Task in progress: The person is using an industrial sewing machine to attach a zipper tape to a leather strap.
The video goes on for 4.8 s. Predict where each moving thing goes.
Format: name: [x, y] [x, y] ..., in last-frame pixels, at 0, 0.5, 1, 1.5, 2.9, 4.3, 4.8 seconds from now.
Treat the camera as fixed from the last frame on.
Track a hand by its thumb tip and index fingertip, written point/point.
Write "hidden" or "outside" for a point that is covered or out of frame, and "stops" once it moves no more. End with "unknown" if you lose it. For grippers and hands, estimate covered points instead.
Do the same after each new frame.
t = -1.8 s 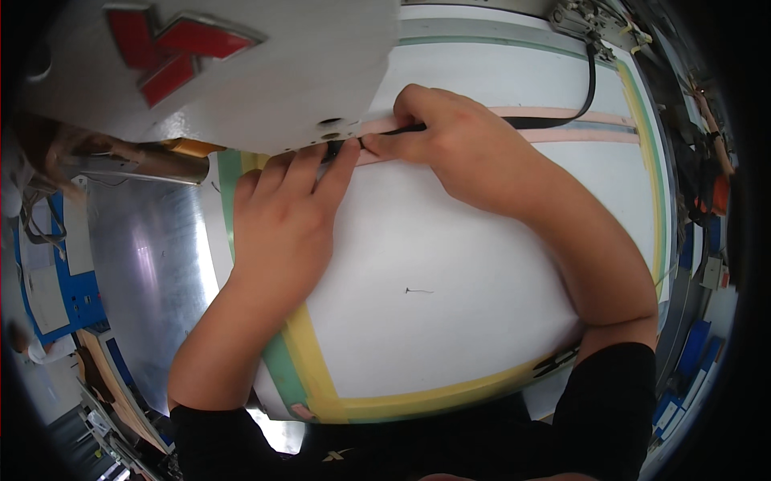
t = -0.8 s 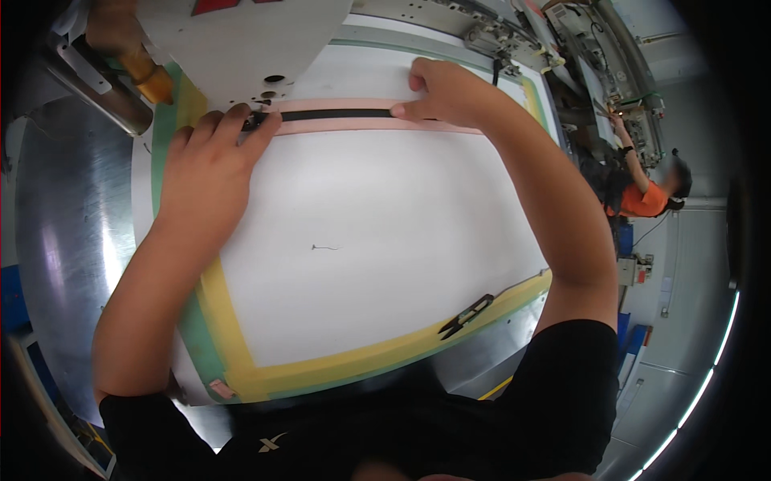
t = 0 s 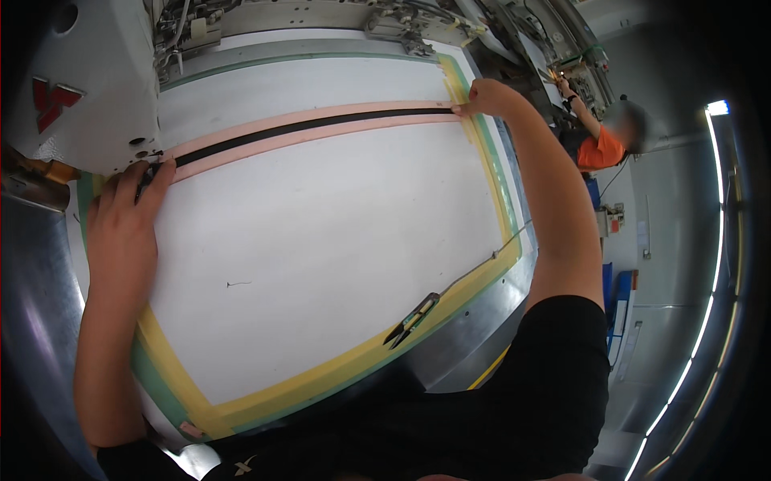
black zipper tape with metal clasp: [331, 120] [326, 124] [295, 130] [282, 134] stops
left hand: [132, 211]/[158, 164] [137, 216]/[164, 166] [147, 214]/[171, 164] [164, 205]/[176, 162] [174, 225]/[156, 169] [183, 227]/[159, 169] [187, 231]/[159, 172]
right hand: [452, 114]/[472, 101] [460, 123]/[457, 107] [369, 132]/[360, 119] [224, 171]/[201, 161] [214, 190]/[201, 187] [218, 196]/[205, 182] [215, 199]/[203, 184]

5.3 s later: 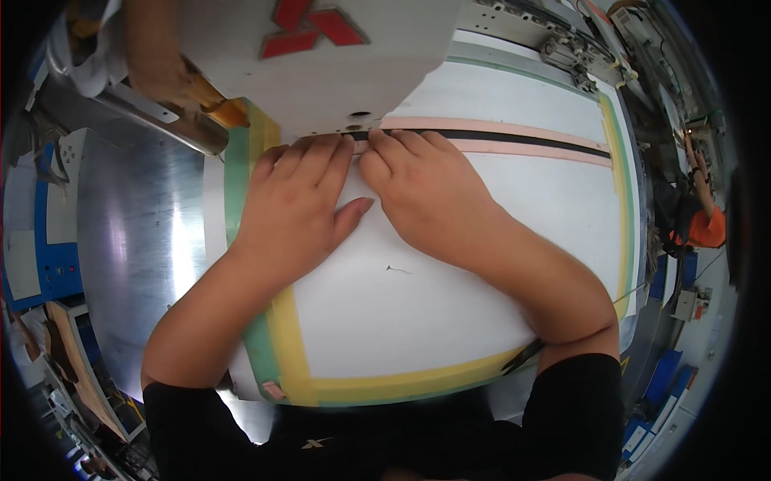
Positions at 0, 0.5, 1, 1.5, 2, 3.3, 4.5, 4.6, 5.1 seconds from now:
black zipper tape with metal clasp: [476, 135] [496, 136] [504, 138] [487, 142] [455, 137] [421, 167] [429, 165] [425, 171] hidden
left hand: [351, 203]/[341, 138] [354, 192]/[342, 138] [373, 182]/[349, 137] [359, 199]/[320, 144] [338, 203]/[295, 149] [495, 233]/[462, 158] [538, 223]/[515, 158] [536, 225]/[513, 159] unknown
right hand: [386, 186]/[377, 163] [410, 181]/[408, 160] [450, 183]/[459, 155] [431, 204]/[442, 156] [540, 199]/[554, 159] [530, 229]/[545, 180] [563, 222]/[568, 177] [561, 223]/[563, 178] [552, 226]/[547, 187]

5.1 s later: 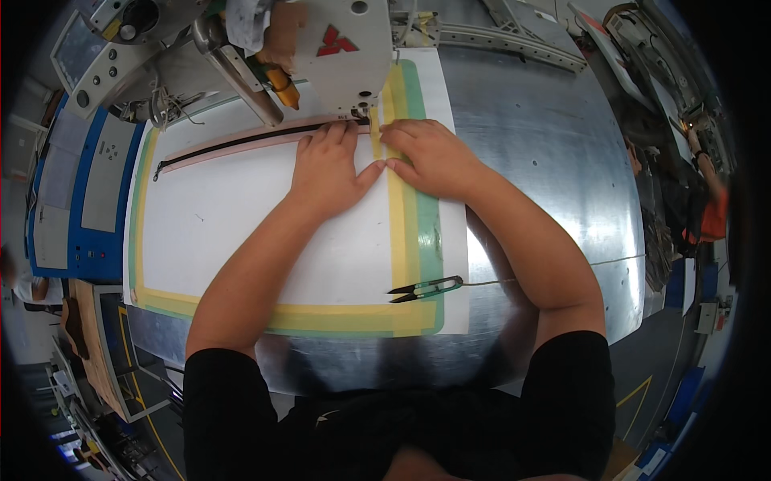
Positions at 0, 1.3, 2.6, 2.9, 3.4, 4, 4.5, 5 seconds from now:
black zipper tape with metal clasp: hidden [270, 133] [286, 130] [274, 134] [271, 131] [269, 133] [274, 131] [278, 131]
black thread snips on a cord: [425, 289] [425, 289] [425, 289] [451, 280] [417, 150] [397, 123] [415, 109] [398, 130]
right hand: [392, 163]/[386, 137] [373, 119]/[384, 106] [418, 118]/[437, 101] [474, 267]/[472, 243] [436, 158]/[435, 147] [406, 129]/[418, 121] [424, 116]/[433, 108] [411, 132]/[399, 119]

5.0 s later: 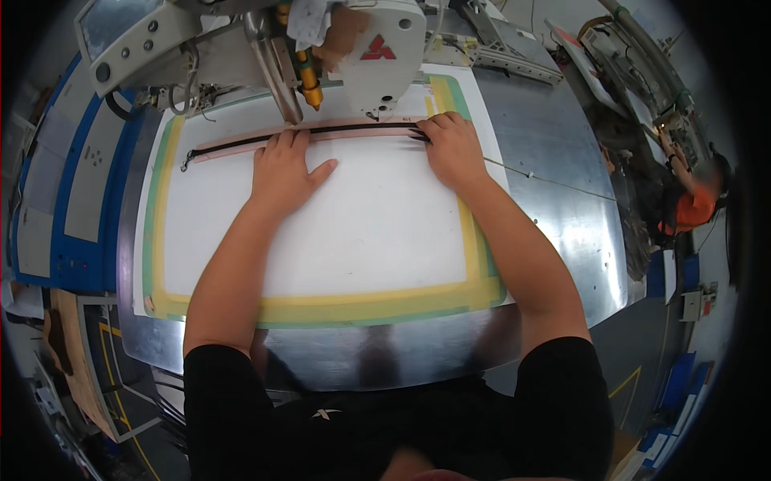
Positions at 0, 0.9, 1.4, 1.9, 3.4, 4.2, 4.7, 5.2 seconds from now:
black zipper tape with metal clasp: [307, 131] [379, 126] [442, 126] [462, 129] [459, 127] stops
black thread snips on a cord: [426, 137] [485, 146] [485, 151] [402, 161] stops
left hand: [328, 165]/[305, 135] [298, 167]/[278, 138] [357, 176]/[342, 134] [383, 178]/[368, 130] [376, 166]/[362, 128] stops
right hand: [433, 140]/[422, 127] [493, 145]/[491, 143] [495, 147]/[493, 140] [423, 153]/[422, 148] [418, 150]/[405, 133] stops

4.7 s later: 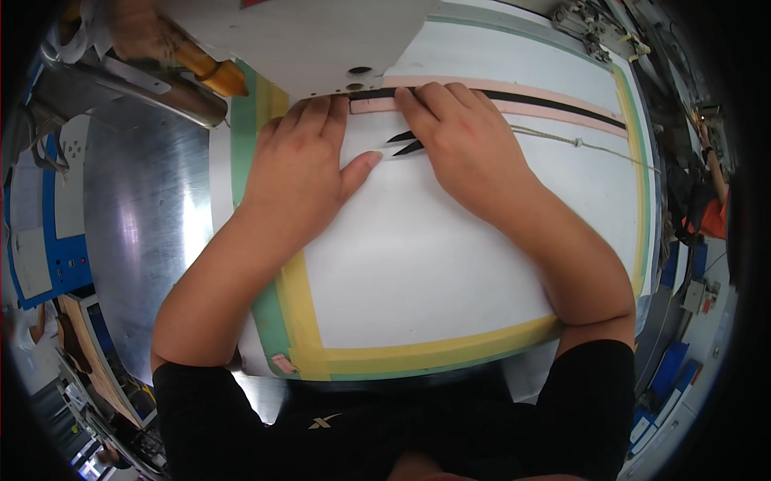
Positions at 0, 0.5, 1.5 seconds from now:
left hand: [366, 156]/[339, 96] [364, 154]/[339, 94] [371, 145]/[354, 91]

